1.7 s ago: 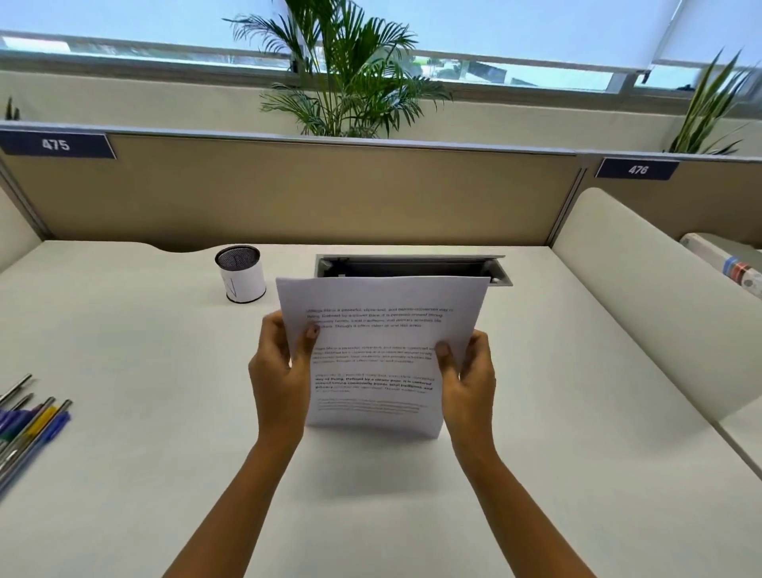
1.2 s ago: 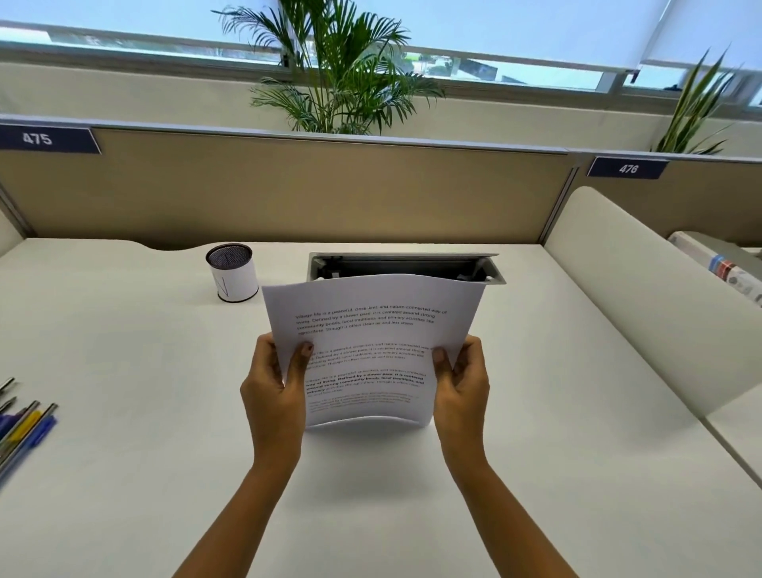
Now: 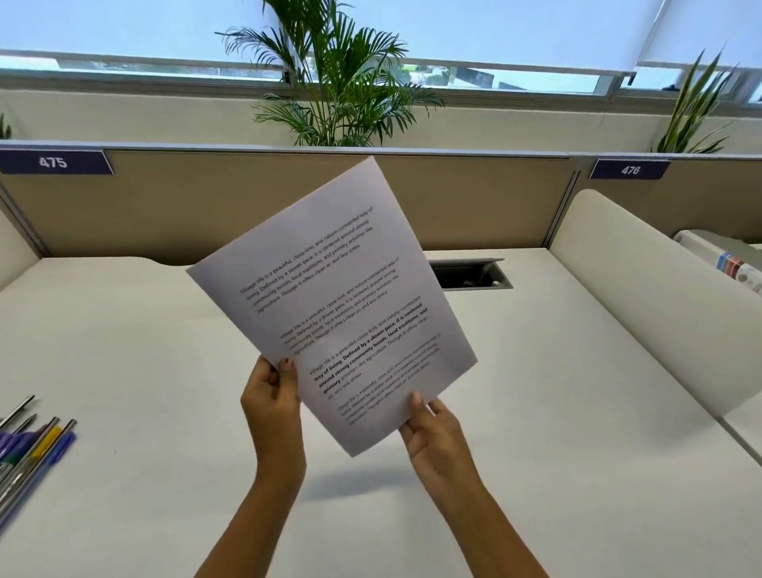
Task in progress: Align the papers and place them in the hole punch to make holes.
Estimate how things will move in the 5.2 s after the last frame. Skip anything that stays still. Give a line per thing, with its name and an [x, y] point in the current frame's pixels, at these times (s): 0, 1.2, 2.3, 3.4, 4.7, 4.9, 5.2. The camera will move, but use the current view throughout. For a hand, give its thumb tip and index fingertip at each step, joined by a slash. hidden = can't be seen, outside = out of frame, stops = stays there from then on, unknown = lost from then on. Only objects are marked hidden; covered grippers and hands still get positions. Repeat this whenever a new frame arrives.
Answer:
stack of printed white papers: [339, 307] [367, 383] [391, 312] [358, 360] [356, 365] [357, 389] [359, 388]
left hand: [286, 357]/[300, 341] [273, 381]/[269, 374] [254, 350]/[281, 345] [284, 361]/[280, 366] [258, 369]/[256, 362] [264, 389]/[262, 386] [259, 396]/[259, 395]
right hand: [414, 395]/[405, 378] [455, 392]/[453, 379] [449, 351]/[438, 336] [432, 359]/[427, 363] [459, 352]/[459, 339] [447, 381]/[448, 366] [449, 385]/[450, 368]

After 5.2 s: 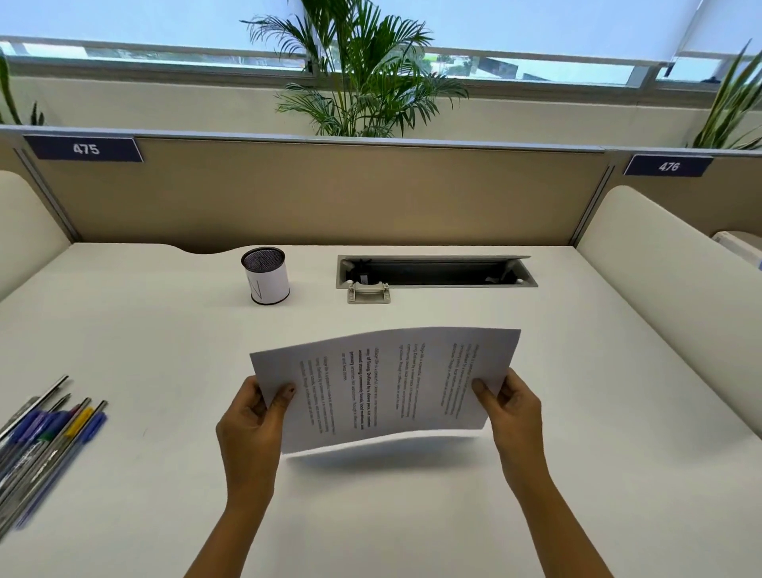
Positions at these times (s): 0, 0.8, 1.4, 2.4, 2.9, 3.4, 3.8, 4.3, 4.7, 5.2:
stack of printed white papers: [385, 384] [372, 344] [443, 329] [469, 343] [463, 359] [430, 399] [412, 404] [401, 403] stops
grey metal hole punch: [368, 292] [368, 292] [368, 292] [374, 292] [353, 341] [338, 392] stops
left hand: [285, 387]/[285, 387] [303, 390]/[297, 384] [321, 362]/[323, 359] [367, 290]/[361, 295] [340, 340]/[341, 349] [325, 387]/[328, 396] [323, 389]/[329, 396] [325, 389]/[329, 395] [326, 390]/[330, 397] [329, 387]/[329, 390]
right hand: [475, 385]/[477, 368] [423, 383]/[431, 375] [480, 354]/[477, 346] [504, 348]/[502, 343] [499, 366]/[494, 359] [473, 401]/[467, 394] [455, 404]/[449, 399] [443, 402]/[439, 399] stops

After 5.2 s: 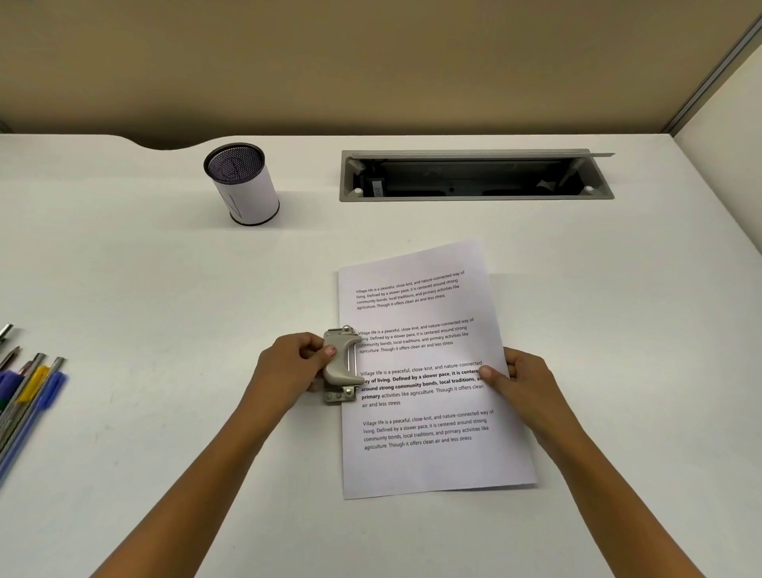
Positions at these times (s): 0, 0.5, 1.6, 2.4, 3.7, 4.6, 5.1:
stack of printed white papers: [426, 367] [425, 367] [424, 368] [425, 369] [421, 371] [485, 345] [510, 331]
grey metal hole punch: [342, 365] [346, 366] [347, 361] [347, 363] [348, 361] [336, 395] [336, 395]
left hand: [331, 346]/[331, 350] [343, 307]/[317, 278] [362, 323]/[323, 282] [353, 325]/[316, 284] [356, 324]/[324, 285] [321, 313]/[339, 300] [393, 342]/[393, 317]
right hand: [479, 369]/[474, 361] [480, 367]/[474, 362] [476, 368]/[471, 361] [475, 368]/[471, 362] [476, 367]/[471, 362] [550, 362]/[542, 348] [591, 362]/[583, 342]

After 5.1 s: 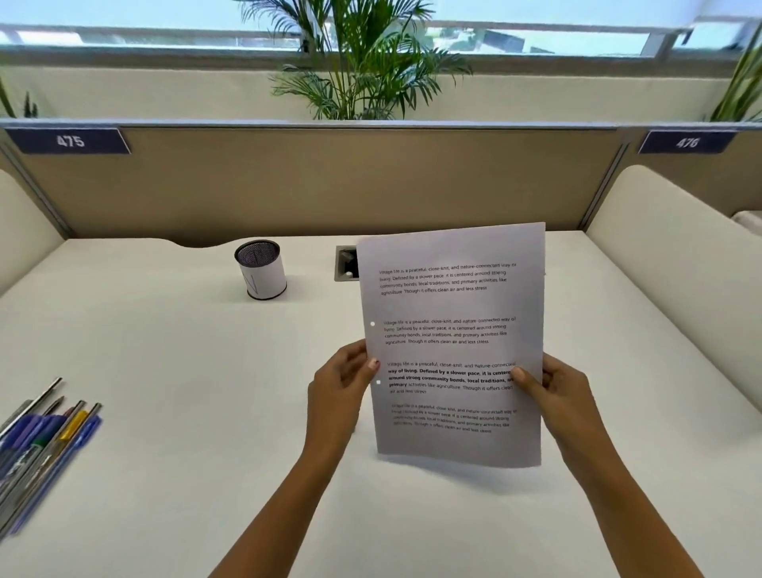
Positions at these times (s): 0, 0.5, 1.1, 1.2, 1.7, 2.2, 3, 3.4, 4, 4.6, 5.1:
stack of printed white papers: [454, 348] [476, 349] [478, 371] [477, 368] [498, 365] [476, 395] [479, 387] [489, 389] [512, 360] [529, 335] [570, 329]
left hand: [374, 359]/[373, 343] [389, 364]/[389, 350] [391, 386]/[394, 373] [389, 379]/[386, 365] [384, 361]/[368, 324] [382, 395]/[383, 387] [378, 389]/[381, 383] [376, 391]/[381, 390] [375, 373]/[341, 346] [461, 368]/[464, 366] [510, 332]/[509, 334]
right hand: [513, 369]/[506, 356] [539, 369]/[536, 360] [537, 388]/[536, 381] [543, 378]/[542, 376] [523, 335]/[528, 333] [488, 366]/[490, 351] [493, 363]/[497, 350] [493, 370]/[498, 357] [541, 310]/[540, 313] [609, 319]/[611, 314] [625, 317]/[624, 312]

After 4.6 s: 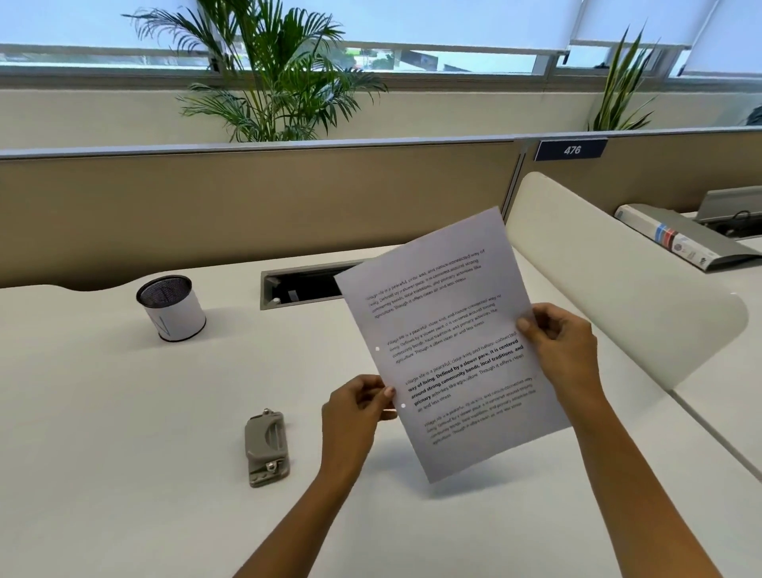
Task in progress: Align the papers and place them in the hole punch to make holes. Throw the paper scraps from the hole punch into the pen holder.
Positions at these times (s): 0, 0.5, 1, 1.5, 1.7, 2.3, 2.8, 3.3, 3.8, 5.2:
stack of printed white papers: [450, 346] [492, 330] [492, 332] [490, 330] stops
grey metal hole punch: [267, 447] [267, 447] [267, 447] [267, 447] [267, 447] [264, 444] [261, 446] [207, 472] [204, 485] [206, 487]
left hand: [389, 388]/[392, 386] [439, 341]/[438, 343] [446, 334]/[443, 339] [451, 329]/[439, 334] [430, 333]/[422, 334] [252, 427]/[246, 423] [241, 446]/[248, 443] [182, 477]/[189, 477] [188, 476]/[187, 477] [150, 497]/[128, 468]
right hand: [519, 320]/[519, 316] [538, 312]/[537, 307] [529, 315]/[532, 311] [525, 313]/[536, 299] [499, 316]/[503, 301] [356, 427]/[368, 390] [346, 441]/[363, 399] [345, 442]/[363, 399] [346, 441]/[363, 399] [283, 462]/[273, 468]

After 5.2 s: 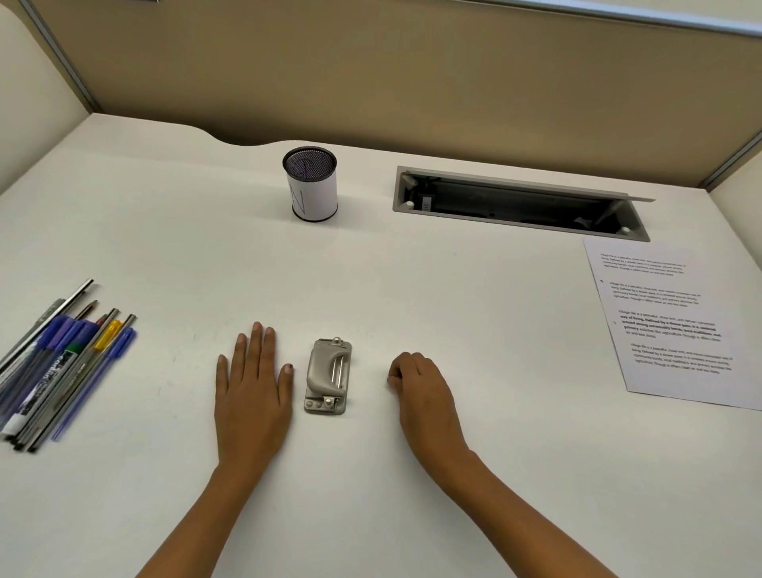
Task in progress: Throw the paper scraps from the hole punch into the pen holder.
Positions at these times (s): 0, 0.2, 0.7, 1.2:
tiny round paper scrap: hidden [397, 375] [415, 352] hidden
right hand: [406, 382]/[397, 386] [409, 375]/[407, 378] [421, 344]/[416, 347] [345, 182]/[344, 189]

